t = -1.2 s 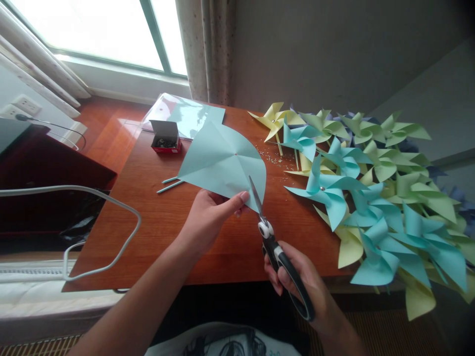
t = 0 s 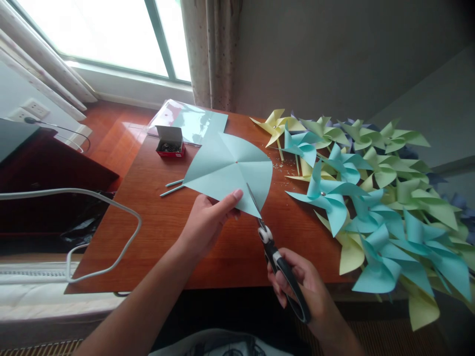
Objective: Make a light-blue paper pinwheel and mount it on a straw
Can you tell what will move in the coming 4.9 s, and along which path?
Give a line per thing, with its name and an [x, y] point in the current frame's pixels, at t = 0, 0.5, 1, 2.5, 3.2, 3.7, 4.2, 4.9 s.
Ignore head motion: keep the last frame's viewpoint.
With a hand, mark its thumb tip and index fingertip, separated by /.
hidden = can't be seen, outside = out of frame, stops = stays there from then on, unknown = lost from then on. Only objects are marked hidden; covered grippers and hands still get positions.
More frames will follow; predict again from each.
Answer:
light-blue creased paper square: [233, 169] [236, 173] [239, 176] [240, 176] [240, 177] [239, 174] [238, 181] [275, 194]
black-and-white scissors: [269, 246] [271, 248] [270, 243] [268, 242] [269, 242] [267, 243] [331, 235] [345, 195]
left hand: [245, 193]/[240, 203] [250, 197]/[243, 205] [253, 200]/[246, 209] [254, 201]/[248, 208] [256, 203]/[247, 207] [253, 201]/[245, 205] [242, 201]/[243, 187] [225, 187]/[258, 196]
right hand: [272, 270]/[268, 273] [276, 272]/[265, 273] [274, 267]/[263, 269] [272, 265]/[263, 270] [272, 265]/[261, 269] [269, 271]/[261, 272] [311, 268]/[302, 260] [308, 211]/[315, 208]

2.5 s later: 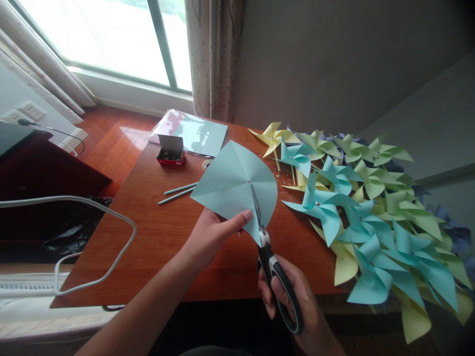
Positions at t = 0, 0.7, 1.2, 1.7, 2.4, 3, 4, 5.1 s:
light-blue creased paper square: [240, 186] [240, 187] [239, 184] [238, 191] [274, 205] [254, 188] [237, 185] [240, 186]
black-and-white scissors: [266, 252] [267, 252] [265, 253] [327, 245] [338, 207] [312, 214] [273, 264] [272, 262]
left hand: [254, 211]/[247, 217] [255, 213]/[246, 217] [253, 210]/[245, 215] [242, 211]/[242, 196] [227, 197]/[257, 206] [262, 216]/[256, 212] [249, 208]/[244, 218] [252, 211]/[246, 222]
right hand: [270, 275]/[261, 281] [270, 275]/[259, 280] [267, 281]/[259, 282] [308, 278]/[299, 271] [304, 221]/[311, 218] [279, 221]/[289, 222] [274, 288]/[266, 283] [274, 286]/[265, 281]

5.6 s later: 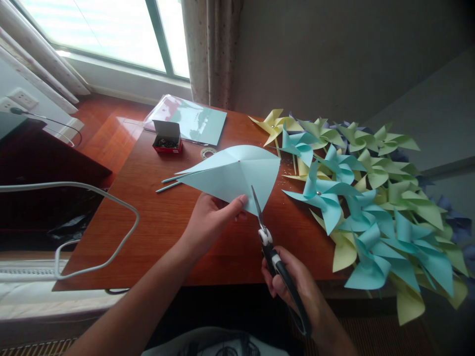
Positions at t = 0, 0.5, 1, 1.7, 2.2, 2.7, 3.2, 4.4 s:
light-blue creased paper square: [237, 173] [237, 173] [238, 174] [238, 173] [239, 172] [239, 171] [238, 170] [246, 180]
left hand: [250, 197]/[245, 210] [250, 197]/[245, 208] [250, 198]/[245, 207] [251, 198]/[245, 208] [251, 198]/[245, 206] [250, 198]/[245, 207] [249, 198]/[243, 208] [258, 207]/[255, 215]
right hand: [272, 272]/[263, 269] [273, 274]/[262, 268] [272, 275]/[263, 269] [270, 271]/[264, 269] [267, 269]/[264, 270] [264, 268]/[266, 271] [264, 267]/[268, 272] [265, 259]/[259, 259]

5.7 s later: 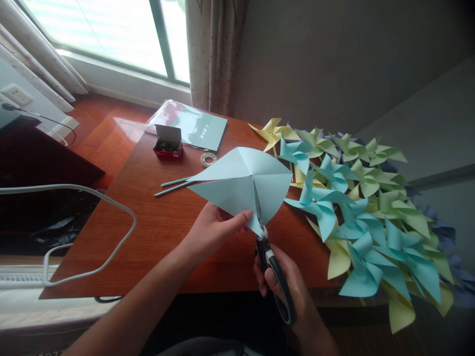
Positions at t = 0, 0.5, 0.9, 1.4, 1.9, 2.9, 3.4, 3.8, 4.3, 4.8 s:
light-blue creased paper square: [247, 183] [253, 189] [251, 186] [250, 185] [249, 185] [223, 174] [256, 216] [266, 217] [275, 189] [237, 178]
black-and-white scissors: [267, 249] [268, 245] [267, 244] [266, 242] [266, 242] [261, 271] [327, 218] [338, 213] [343, 207] [311, 218]
left hand: [258, 214]/[253, 220] [262, 222]/[258, 223] [261, 222]/[257, 226] [262, 223]/[257, 226] [261, 221]/[258, 224] [233, 195]/[230, 204] [242, 229]/[246, 221] [238, 206]/[260, 212] [263, 225]/[263, 223] [250, 206]/[243, 214]
right hand: [264, 266]/[257, 267] [264, 262]/[258, 263] [263, 260]/[258, 262] [259, 259]/[255, 259] [259, 259]/[256, 260] [258, 329]/[263, 287] [322, 240]/[308, 237] [303, 229]/[308, 227] [299, 213]/[308, 213] [292, 239]/[288, 239]

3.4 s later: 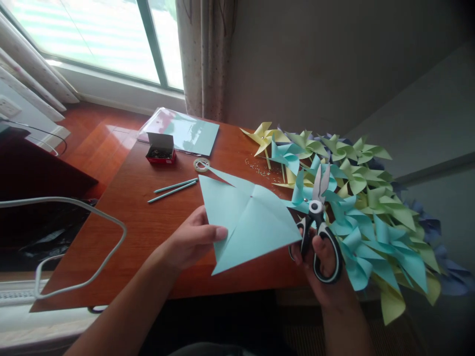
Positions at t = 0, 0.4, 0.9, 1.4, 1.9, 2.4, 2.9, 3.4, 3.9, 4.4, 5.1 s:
light-blue creased paper square: [246, 218] [257, 218] [265, 191] [228, 182] [220, 187] [223, 190] [221, 190] [222, 190] stops
black-and-white scissors: [315, 217] [324, 211] [329, 205] [299, 217] [267, 265] [258, 252] stops
left hand: [232, 230]/[237, 223] [227, 209]/[250, 213] [252, 225]/[254, 224] [241, 208]/[235, 217] [235, 202]/[232, 207] [240, 206]/[236, 212] stops
right hand: [311, 238]/[299, 236] [294, 228]/[298, 226] [289, 212]/[297, 213] [281, 238]/[279, 238] [270, 294]/[264, 286] [259, 275]/[252, 272] [257, 277]/[252, 275] [257, 278]/[252, 274] [258, 278]/[253, 275] [258, 279]/[252, 275] [254, 277]/[253, 277]

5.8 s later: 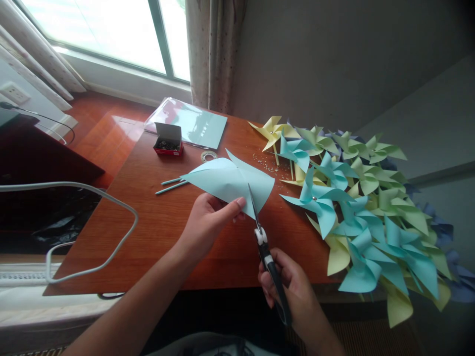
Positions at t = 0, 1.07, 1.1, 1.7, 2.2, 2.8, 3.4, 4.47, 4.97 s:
light-blue creased paper square: [234, 180] [241, 183] [241, 183] [242, 186] [243, 184] [243, 182] [247, 185] [235, 187] [261, 231]
black-and-white scissors: [265, 248] [265, 250] [265, 250] [266, 248] [265, 246] [264, 247] [264, 244] [281, 264] [328, 215]
left hand: [248, 201]/[243, 209] [248, 200]/[243, 205] [248, 201]/[244, 205] [252, 202]/[249, 203] [251, 201]/[250, 201] [250, 201]/[249, 199] [254, 206]/[252, 200] [238, 194]/[238, 185] [251, 235]/[257, 217]
right hand: [258, 270]/[262, 274] [266, 272]/[260, 273] [266, 271]/[259, 272] [262, 268]/[259, 269] [259, 265]/[259, 270] [260, 269]/[260, 273] [261, 264]/[257, 267] [275, 300]/[271, 281] [308, 235]/[304, 226]

